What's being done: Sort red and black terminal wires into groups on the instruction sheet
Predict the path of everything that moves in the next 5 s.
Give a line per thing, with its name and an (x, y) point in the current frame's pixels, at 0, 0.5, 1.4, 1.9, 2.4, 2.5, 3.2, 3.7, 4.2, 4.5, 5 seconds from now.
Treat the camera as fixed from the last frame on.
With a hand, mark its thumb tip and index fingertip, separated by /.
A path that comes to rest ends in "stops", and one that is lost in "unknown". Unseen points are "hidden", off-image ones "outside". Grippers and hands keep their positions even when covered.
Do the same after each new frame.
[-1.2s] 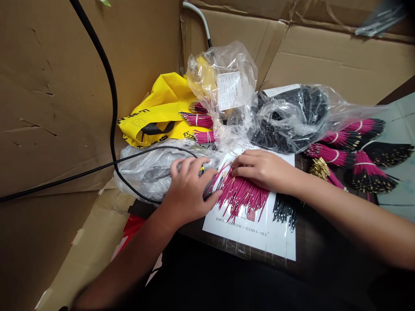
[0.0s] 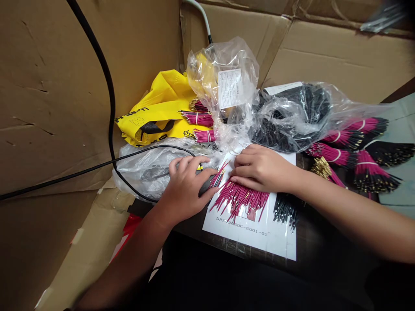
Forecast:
loose pile of red terminal wires: (241, 196) (242, 195) (243, 189) (240, 194) (241, 196) (240, 196) (241, 197) (242, 198) (242, 199) (239, 203) (237, 210)
left hand: (217, 186)/(216, 175) (215, 184)/(216, 175) (214, 185)/(217, 175) (210, 182)/(215, 175) (207, 182)/(215, 175) (207, 182)/(215, 175) (201, 184)/(215, 175) (201, 184)/(214, 176) (205, 184)/(214, 176) (200, 182)/(213, 178) (201, 180)/(212, 179)
right hand: (233, 179)/(236, 177) (227, 175)/(224, 175) (252, 169)/(248, 171) (228, 172)/(222, 172) (224, 177)/(222, 176) (223, 177)/(222, 176) (221, 177)/(218, 175) (219, 176)/(223, 175) (221, 179)/(222, 178) (214, 187)/(220, 186) (215, 190)/(218, 195)

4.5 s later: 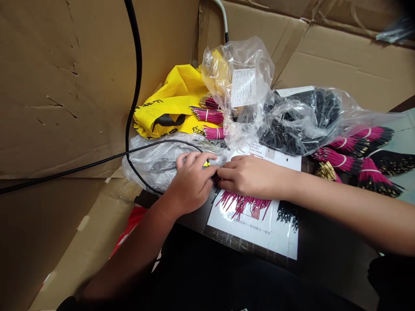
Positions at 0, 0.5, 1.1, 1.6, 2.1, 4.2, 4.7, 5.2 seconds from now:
loose pile of red terminal wires: (243, 201) (241, 208) (240, 208) (240, 208) (241, 184) stops
right hand: (222, 183)/(226, 183) (222, 186)/(224, 191) (224, 185)/(224, 192) (224, 186)/(224, 192) (256, 199)/(259, 200) (315, 210)/(307, 203) (321, 204)/(321, 198) (271, 170)/(263, 165)

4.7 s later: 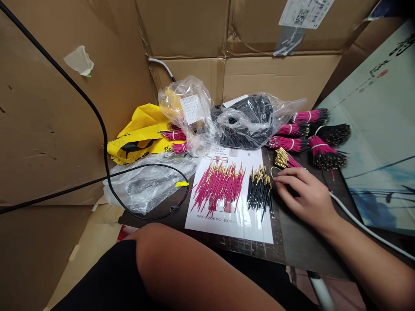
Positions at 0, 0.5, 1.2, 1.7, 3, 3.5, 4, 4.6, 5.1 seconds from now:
right hand: (279, 186)/(275, 181) (226, 168)/(224, 165) (215, 168)/(212, 165) (212, 193)/(210, 170) (241, 169)/(231, 162) (241, 180)/(228, 164) (235, 176)/(224, 164) (235, 179)/(225, 168) (234, 180)/(224, 171)

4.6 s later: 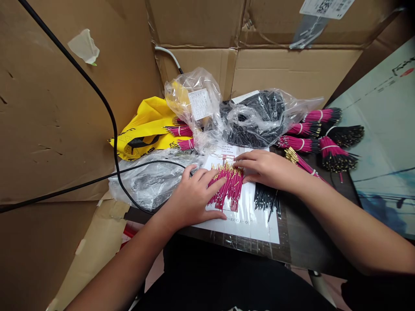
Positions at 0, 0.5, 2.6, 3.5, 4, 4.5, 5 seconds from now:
clear plastic bag with white label: (194, 101) (194, 101) (194, 101) (194, 101) (195, 92) (219, 85) (219, 85)
left hand: (228, 217)/(225, 181) (229, 204)/(226, 180) unknown

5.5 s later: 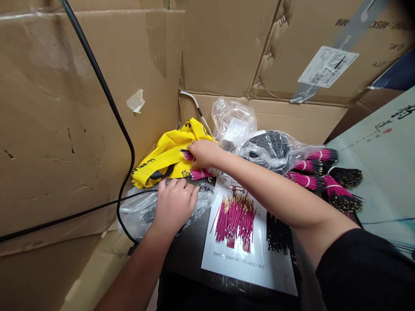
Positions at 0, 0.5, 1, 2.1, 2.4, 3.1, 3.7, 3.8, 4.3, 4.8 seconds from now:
banded bundle of red wires with gold terminals: (191, 156) (204, 128) (279, 245) (255, 225) (233, 213) (206, 185) (256, 264) (257, 269) outside outside
black cable with yellow tag: (119, 200) (119, 200) (119, 200) (119, 200) (119, 200) (119, 200) (119, 200) (130, 205) (91, 235) (64, 252)
single red terminal wire: hidden hidden hidden hidden (274, 214) (255, 218) hidden hidden hidden hidden
left hand: (198, 188)/(191, 193) (200, 189)/(194, 190) (267, 221)/(292, 233) (275, 260)/(256, 245) (247, 237)/(233, 229) (224, 190)/(210, 195) outside/(262, 281) outside/(263, 285) outside unknown
right hand: (193, 163)/(192, 156) (196, 132)/(198, 125) (275, 242)/(276, 252) (283, 211)/(277, 208) (289, 210)/(282, 213) (262, 223)/(256, 214) (200, 208)/(199, 195) (194, 212)/(195, 203) (146, 264)/(160, 258) (144, 262)/(152, 256)

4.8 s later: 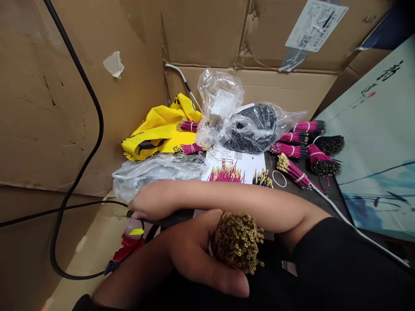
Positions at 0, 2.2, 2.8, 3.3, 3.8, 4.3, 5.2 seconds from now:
banded bundle of red wires with gold terminals: (236, 242) hidden (169, 148) (209, 162) (224, 197) (153, 202) (151, 281)
black cable with yellow tag: (63, 208) (106, 232) (134, 159) (134, 159) (134, 159) (134, 159) (134, 185)
right hand: (135, 216)/(144, 214) (141, 223)/(139, 229) (267, 183)/(258, 180) (268, 186)/(261, 180) (266, 189)/(261, 182) (244, 181)/(236, 180) (137, 196)/(141, 193)

